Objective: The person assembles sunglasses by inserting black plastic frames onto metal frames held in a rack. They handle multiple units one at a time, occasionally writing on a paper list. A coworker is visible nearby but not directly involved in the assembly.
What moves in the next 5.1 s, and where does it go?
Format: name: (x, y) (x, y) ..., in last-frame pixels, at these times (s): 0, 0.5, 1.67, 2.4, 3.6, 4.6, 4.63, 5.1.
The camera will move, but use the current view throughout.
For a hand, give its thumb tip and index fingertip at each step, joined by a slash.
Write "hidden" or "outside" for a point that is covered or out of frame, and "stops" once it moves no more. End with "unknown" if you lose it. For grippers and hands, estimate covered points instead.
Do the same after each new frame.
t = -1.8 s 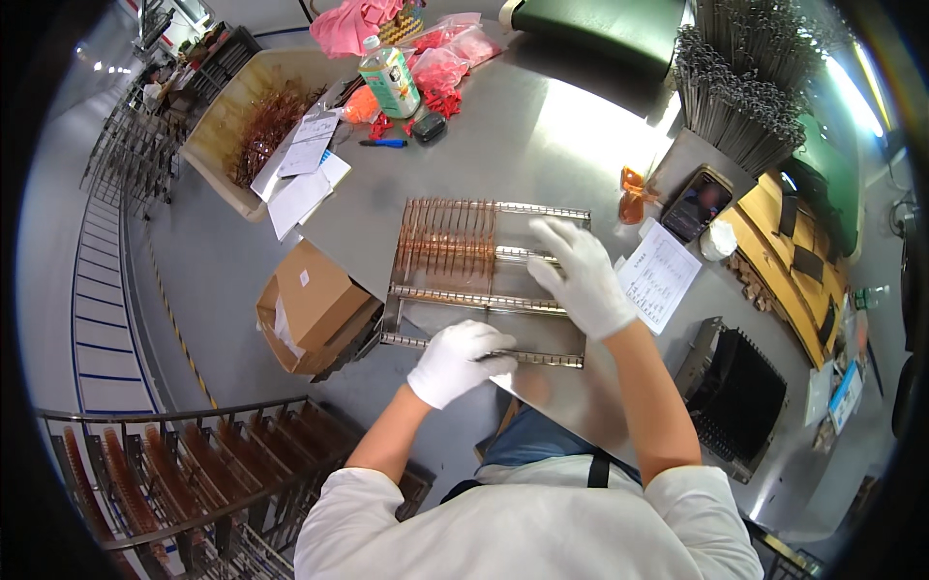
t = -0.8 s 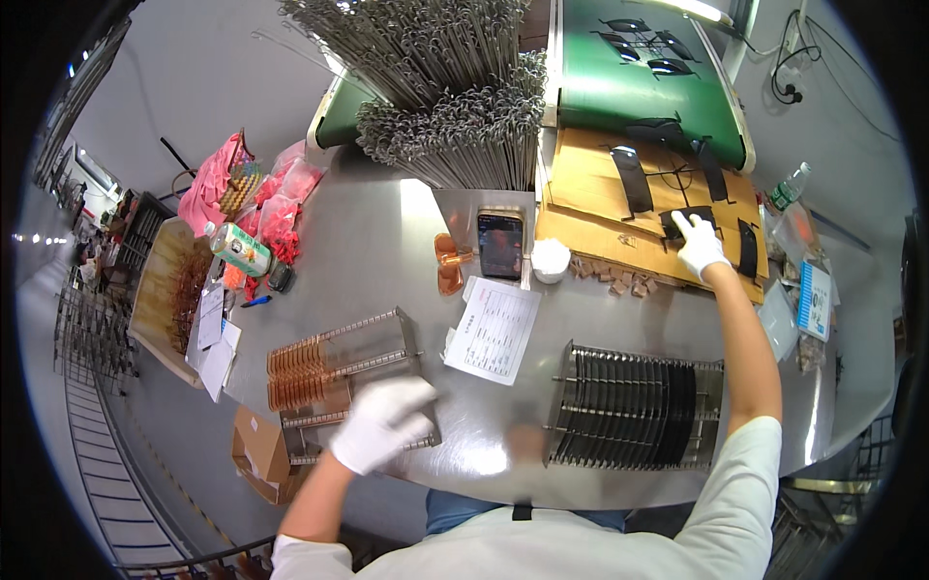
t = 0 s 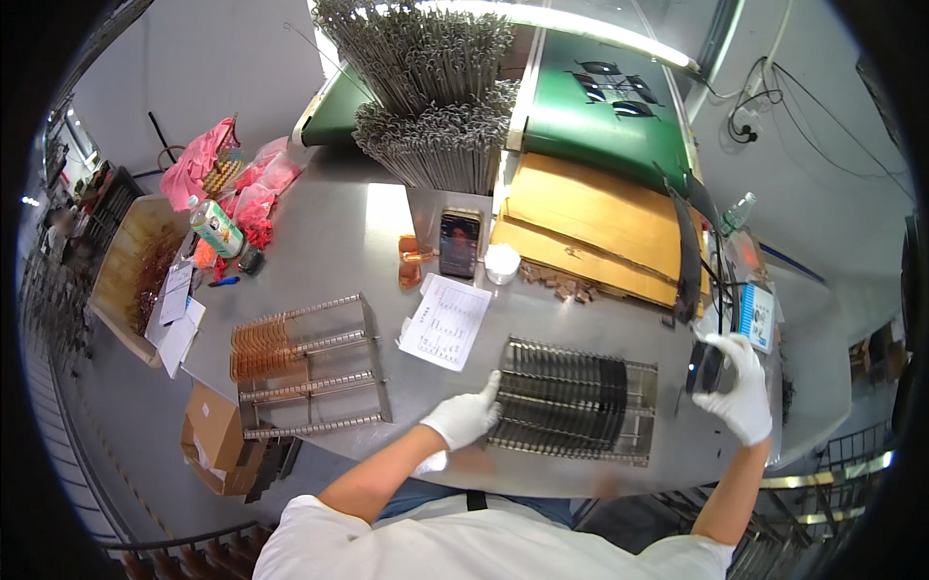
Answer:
black cross-and-ring plastic sprue: (716, 283) (621, 405) (364, 353) (558, 470) (545, 489) (478, 447) (489, 444) (475, 516)
dark visor lens: (705, 368) (613, 501) (616, 394) hidden hidden hidden hidden hidden
dark visor lens: (663, 258) (656, 384) (505, 293) (665, 430) hidden hidden hidden hidden
dark visor lens: (700, 200) (579, 291) (275, 230) (590, 339) (627, 384) (623, 403) (626, 404) hidden
dark visor lens: (687, 258) (548, 434) (253, 445) (399, 490) (435, 425) (411, 352) (419, 351) (603, 469)
left hand: (496, 409)/(491, 370) (612, 418)/(611, 329) (355, 431)/(346, 278) (563, 441)/(605, 406) (518, 482)/(588, 451) (465, 388)/(526, 444) (478, 386)/(531, 444) (502, 510)/(481, 520)
right hand: (700, 399)/(712, 341) (639, 489)/(620, 467) (611, 408)/(598, 403) (588, 446)/(642, 375) (604, 427)/(658, 353) (604, 404)/(636, 378) (609, 404)/(643, 372) (582, 472)/(580, 417)

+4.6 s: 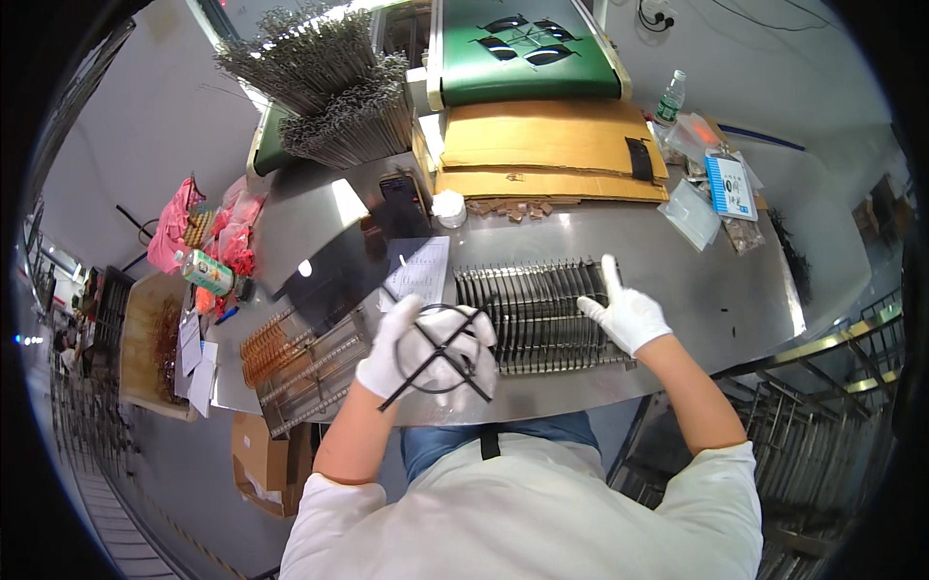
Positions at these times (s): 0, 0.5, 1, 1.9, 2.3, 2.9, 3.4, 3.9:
black cross-and-ring plastic sprue: (440, 349) (460, 431) hidden hidden hidden hidden hidden hidden
dark visor lens: (341, 273) (551, 344) (625, 324) (613, 304) (604, 305) hidden hidden hidden
dark visor lens: (549, 55) (549, 55) (549, 55) (549, 55) (549, 55) (549, 55) (549, 55) (558, 71)
dark visor lens: hidden hidden hidden hidden hidden (495, 63) (495, 63) (519, 63)
left hand: (401, 290)/(488, 344) (494, 426)/(481, 443) (532, 227)/(517, 115) (393, 303)/(401, 293) (399, 314)/(407, 306) (456, 394)/(453, 388) (470, 396)/(459, 395) (471, 380)/(458, 379)
right hand: (584, 301)/(612, 262) (549, 361)/(516, 300) (623, 286)/(608, 312) (616, 308)/(611, 312) (587, 283)/(614, 238) (590, 234)/(595, 204) (542, 122)/(547, 113) (564, 65)/(571, 83)

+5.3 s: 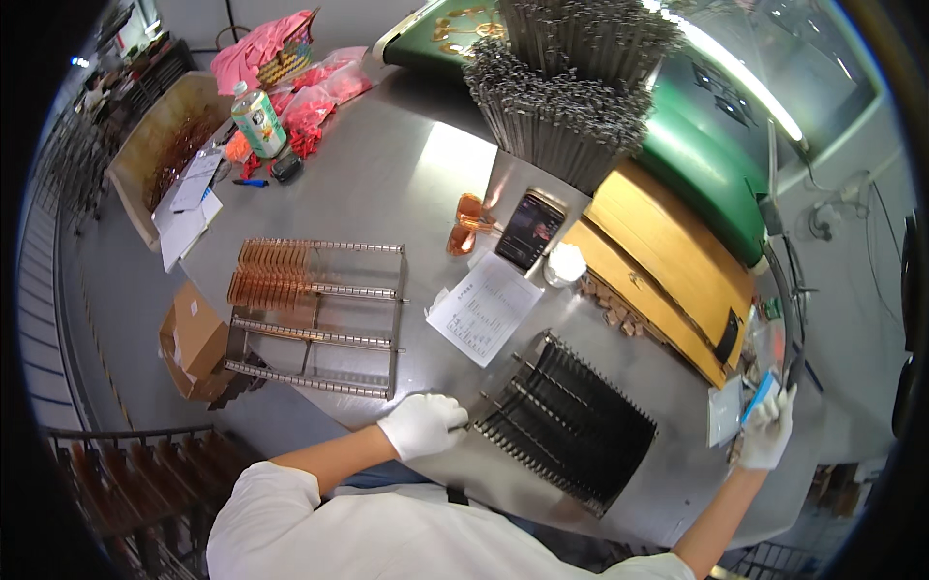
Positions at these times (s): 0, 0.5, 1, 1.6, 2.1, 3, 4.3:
black cross-and-ring plastic sprue: (791, 312) (638, 505) (562, 442) (403, 361) (353, 338) (457, 545) (441, 541)
dark visor lens: (769, 399) (624, 524) (676, 484) (653, 466) (645, 469) hidden hidden
dark visor lens: hidden (677, 374) (766, 509) (641, 369) (587, 327) (663, 518) hidden
dark visor lens: hidden (616, 456) (402, 152) (287, 104) (230, 112) (469, 319) (638, 540)
dark visor lens: hidden (570, 550) (343, 509) (244, 485) (216, 477) outside (405, 418)
left hand: (460, 429)/(455, 425) (635, 528)/(686, 419) (599, 535)/(664, 394) (433, 507)/(463, 314) (383, 480)/(368, 284) outside/(529, 530) (364, 498)/(466, 531)
right hand: (790, 394)/(789, 378) (621, 508)/(662, 461) (659, 481)/(680, 443) (636, 451)/(616, 451) (630, 458)/(616, 450) (602, 495)/(630, 443) (592, 533)/(567, 520)

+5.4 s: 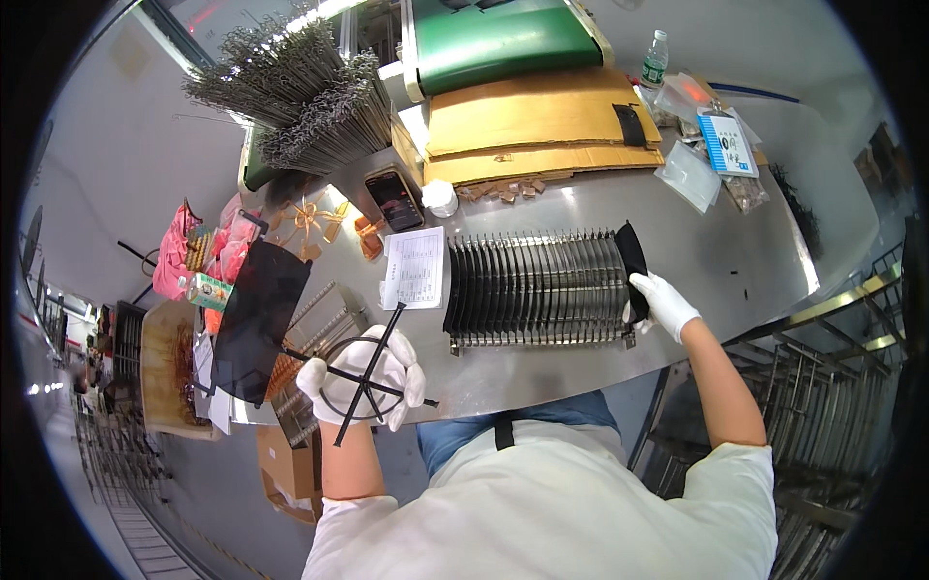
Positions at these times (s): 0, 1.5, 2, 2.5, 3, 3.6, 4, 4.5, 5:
dark visor lens: (258, 322) (663, 266) (640, 270) (627, 281) hidden hidden hidden hidden hidden
metal rack of black lenses: (540, 290) (540, 290) (540, 290) (540, 290) (550, 289) (628, 282) (627, 280) (629, 282) (634, 277)
left hand: (291, 369)/(407, 357) (148, 361)/(144, 296) (345, 56)/(320, 20) (257, 79)/(236, 87) (195, 107)/(196, 109) (264, 91)/(253, 90) (201, 111)/(204, 112) (273, 126)/(276, 111) (369, 192)/(364, 182)
right hand: (630, 276)/(622, 281) (663, 263)/(648, 260) (640, 259)/(625, 279) (627, 265)/(645, 238) (623, 342)/(640, 327) (684, 346)/(694, 330) (683, 342)/(691, 331) (686, 343)/(694, 335) (687, 334)/(693, 325)

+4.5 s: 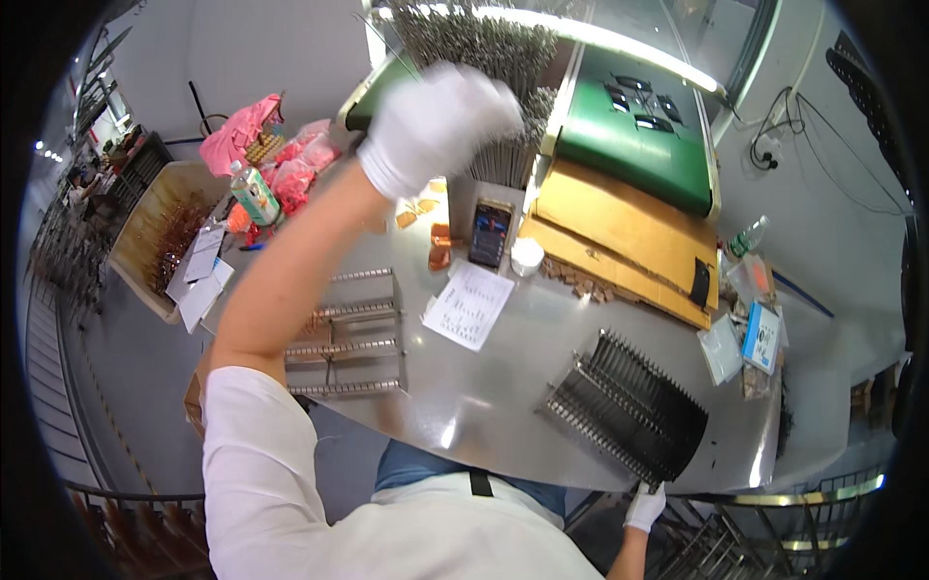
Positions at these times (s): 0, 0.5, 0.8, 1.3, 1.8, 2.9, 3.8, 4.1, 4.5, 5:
thin hooked metal rod: hidden (482, 173) (409, 70) (423, 93) (435, 113) (386, 92) (478, 134) (478, 117) (466, 119) (449, 129)
thin hooked metal rod: hidden hidden hidden hidden hidden hidden (659, 54) (687, 85) (628, 106) (534, 72)
left hand: (495, 121)/(512, 112) (509, 230)/(511, 220) (389, 67)/(397, 50) (401, 65)/(410, 55) (453, 144)/(472, 126) (412, 151)/(429, 129) (514, 208)/(507, 201) (516, 178)/(510, 171) (490, 177)/(491, 173) (454, 175)/(449, 158)
right hand: (646, 480)/(655, 477) (651, 474)/(658, 469) (647, 479)/(656, 480) (647, 476)/(657, 475) (644, 478)/(666, 478) (565, 92)/(569, 90) (741, 51)/(735, 46) (808, 88)/(810, 64) (755, 94)/(765, 56) (542, 31)/(540, 22)

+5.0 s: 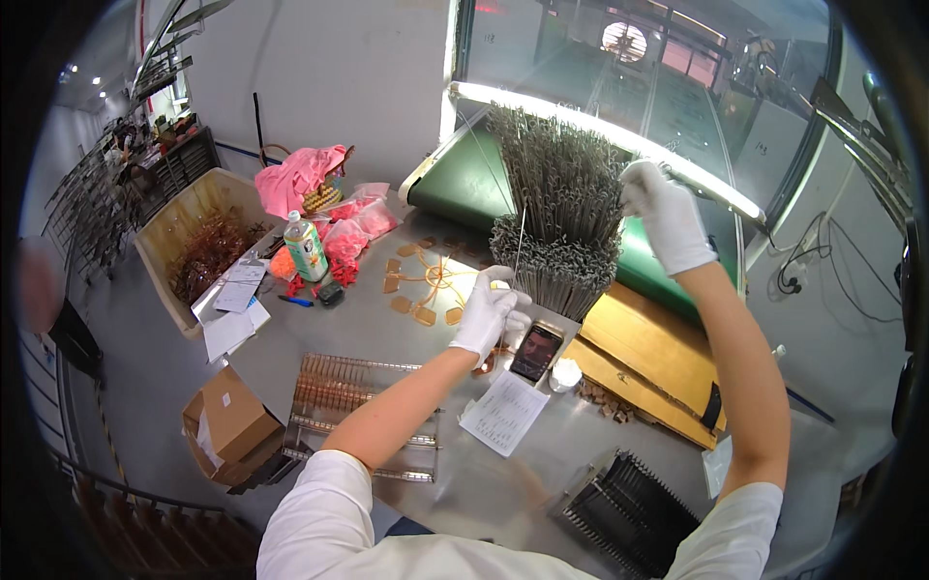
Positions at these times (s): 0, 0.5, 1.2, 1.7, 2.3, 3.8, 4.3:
thin hooked metal rod: (517, 249) (513, 287) hidden hidden hidden hidden hidden
long hooked metal rod: hidden hidden hidden (404, 69) hidden (384, 510) outside
left hand: (516, 297)/(511, 277) (528, 237)/(535, 229) (514, 140)/(520, 142) (377, 40)/(384, 38) (414, 212)/(433, 217) (356, 487)/(350, 459) outside
right hand: (633, 185)/(632, 173) (532, 300)/(534, 295) (530, 247)/(521, 254) (573, 313)/(562, 311) (681, 473)/(672, 460) (502, 531)/(493, 523) (515, 536)/(505, 527)

